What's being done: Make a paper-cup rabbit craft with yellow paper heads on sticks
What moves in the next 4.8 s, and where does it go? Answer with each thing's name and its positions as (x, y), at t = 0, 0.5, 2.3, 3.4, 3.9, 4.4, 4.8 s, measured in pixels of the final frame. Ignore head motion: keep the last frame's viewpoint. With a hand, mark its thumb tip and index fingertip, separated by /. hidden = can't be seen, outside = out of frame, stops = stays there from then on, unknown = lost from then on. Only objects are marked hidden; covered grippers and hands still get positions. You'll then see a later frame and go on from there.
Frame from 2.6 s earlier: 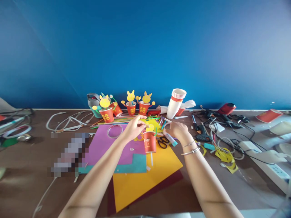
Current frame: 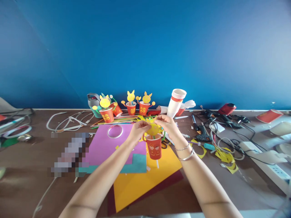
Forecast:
red paper cup with yellow rabbit head: (154, 145) (154, 145) (155, 144) (154, 142) (153, 132) (150, 126) (149, 125)
yellow paper rabbit ear: (151, 123) (151, 122) (151, 121) (150, 120) (154, 109) (148, 104) (146, 102)
left hand: (153, 126)/(149, 126) (153, 126)/(149, 126) (154, 126)/(149, 126) (151, 123)/(148, 124) (156, 131)/(155, 123) (153, 125)/(151, 118) (143, 116)/(148, 116)
right hand: (154, 121)/(155, 120) (152, 124)/(154, 120) (151, 122)/(155, 127) (153, 125)/(154, 125) (158, 117)/(159, 118) (156, 118)/(154, 114) (150, 127)/(150, 115)

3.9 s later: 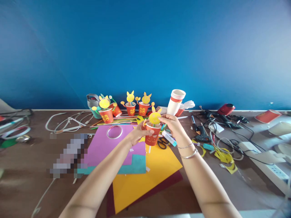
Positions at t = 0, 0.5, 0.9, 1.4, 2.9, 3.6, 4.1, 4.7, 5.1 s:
red paper cup with yellow rabbit head: (152, 132) (149, 126) (148, 126) (147, 125) (147, 139) stops
thin white tape roll: hidden hidden hidden hidden (166, 129) (168, 128) (168, 128) (155, 120) (154, 117)
yellow paper rabbit ear: (153, 110) (148, 104) (146, 103) (142, 105) (139, 122) hidden hidden hidden hidden
small yellow paper circle: hidden hidden hidden hidden hidden (140, 123) (142, 121) (144, 126) (146, 128)
left hand: (155, 132)/(154, 123) (153, 126)/(150, 119) (143, 116)/(147, 116) (138, 115)/(137, 117) (128, 139)/(131, 137) (143, 124)/(141, 123) (145, 123)/(144, 120) (150, 125)/(152, 126) (150, 127)/(153, 129)
right hand: (157, 118)/(158, 119) (155, 119)/(154, 115) (150, 127)/(149, 116) (148, 128)/(150, 114) unknown

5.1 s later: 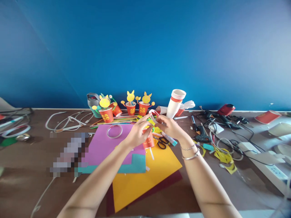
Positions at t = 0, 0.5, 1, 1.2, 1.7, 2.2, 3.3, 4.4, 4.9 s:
thin white tape roll: (154, 117) (154, 116) (152, 117) (152, 116) (152, 117) (152, 118) (158, 118) (172, 128) (172, 128)
small yellow paper circle: (145, 127) (143, 126) (143, 120) (143, 121) (143, 123) (143, 122) (142, 119) (147, 122) (148, 121)
left hand: (150, 127)/(153, 128) (149, 124)/(150, 125) (146, 121)/(147, 115) (147, 122)/(149, 117) (148, 122)/(147, 119) (148, 121)/(147, 121) (145, 119)/(144, 120) (151, 127)/(148, 116) (151, 127)/(149, 117)
right hand: (156, 124)/(157, 125) (156, 122)/(156, 122) (154, 123)/(154, 123) (153, 124)/(153, 125) (152, 124)/(151, 126) (153, 125)/(150, 125) (159, 117)/(159, 123) (150, 123)/(150, 126) (150, 123)/(150, 126)

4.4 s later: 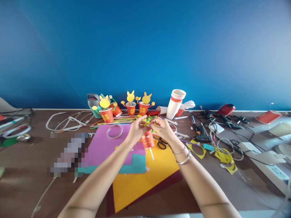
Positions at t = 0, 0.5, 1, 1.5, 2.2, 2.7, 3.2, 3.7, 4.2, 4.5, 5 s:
left hand: (151, 127)/(148, 116) (151, 127)/(149, 117) (149, 124)/(146, 115) (151, 123)/(145, 115) (152, 125)/(150, 129) (148, 123)/(148, 125) (148, 124)/(148, 127) (148, 125)/(148, 127) (147, 124)/(147, 126) (145, 124)/(145, 125) (145, 125)/(147, 123)
right hand: (150, 123)/(150, 126) (150, 123)/(150, 126) (150, 122)/(151, 125) (150, 122)/(150, 125) (149, 121)/(150, 125) (150, 121)/(148, 123) (149, 121)/(146, 124) (149, 122)/(147, 124) (156, 119)/(154, 122) (162, 122)/(159, 124) (151, 120)/(152, 125)

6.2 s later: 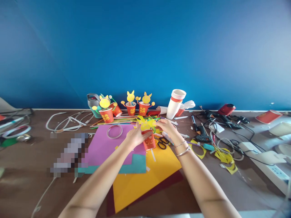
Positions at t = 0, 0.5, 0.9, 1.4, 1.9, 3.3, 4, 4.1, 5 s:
red paper cup with yellow rabbit head: (149, 139) (145, 130) (147, 131) (147, 131) (147, 132) (146, 128) (145, 134) (145, 134) (149, 135)
thin white tape roll: (173, 128) (173, 128) (173, 128) (173, 128) (173, 128) (173, 128) (173, 128) (168, 129) (154, 119)
yellow paper rabbit ear: hidden (145, 110) (147, 110) (146, 111) (146, 110) (144, 107) (140, 117) (139, 117) hidden
left hand: (152, 133)/(141, 124) (151, 127)/(138, 113) (152, 128)/(140, 115) (151, 127)/(141, 115) (151, 126)/(140, 115) (151, 126)/(138, 112) (149, 128)/(136, 117) (149, 127)/(136, 117) (150, 126)/(152, 116)
right hand: (154, 123)/(157, 125) (158, 120)/(159, 122) (157, 121)/(160, 123) (157, 121)/(161, 122) (157, 120)/(164, 120) (155, 118)/(157, 122) (165, 124)/(164, 127) (166, 126)/(165, 129) (153, 123)/(154, 125)

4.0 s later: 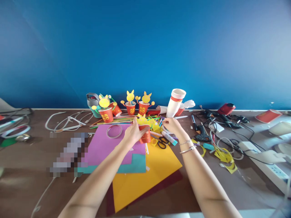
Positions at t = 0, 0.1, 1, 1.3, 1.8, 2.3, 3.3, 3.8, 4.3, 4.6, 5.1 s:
thin white tape roll: (167, 128) (167, 128) (154, 118) (154, 118) (155, 119) (153, 118) (156, 123) (169, 126) (172, 127) (174, 128) (174, 128)
left hand: (149, 127)/(135, 117) (148, 126)/(135, 117) (150, 126)/(152, 115) (150, 126)/(153, 116) (149, 126)/(154, 120) (148, 122)/(148, 122) (146, 121)/(146, 124) (134, 136)/(136, 128) unknown
right hand: (165, 123)/(164, 126) (166, 126)/(165, 129) (153, 123)/(154, 124) (153, 123)/(153, 124) (153, 124)/(155, 127) (151, 123)/(150, 127) (151, 123)/(156, 129) (166, 126)/(165, 126) (167, 127)/(166, 128) (157, 122)/(154, 119) (151, 121)/(151, 123)

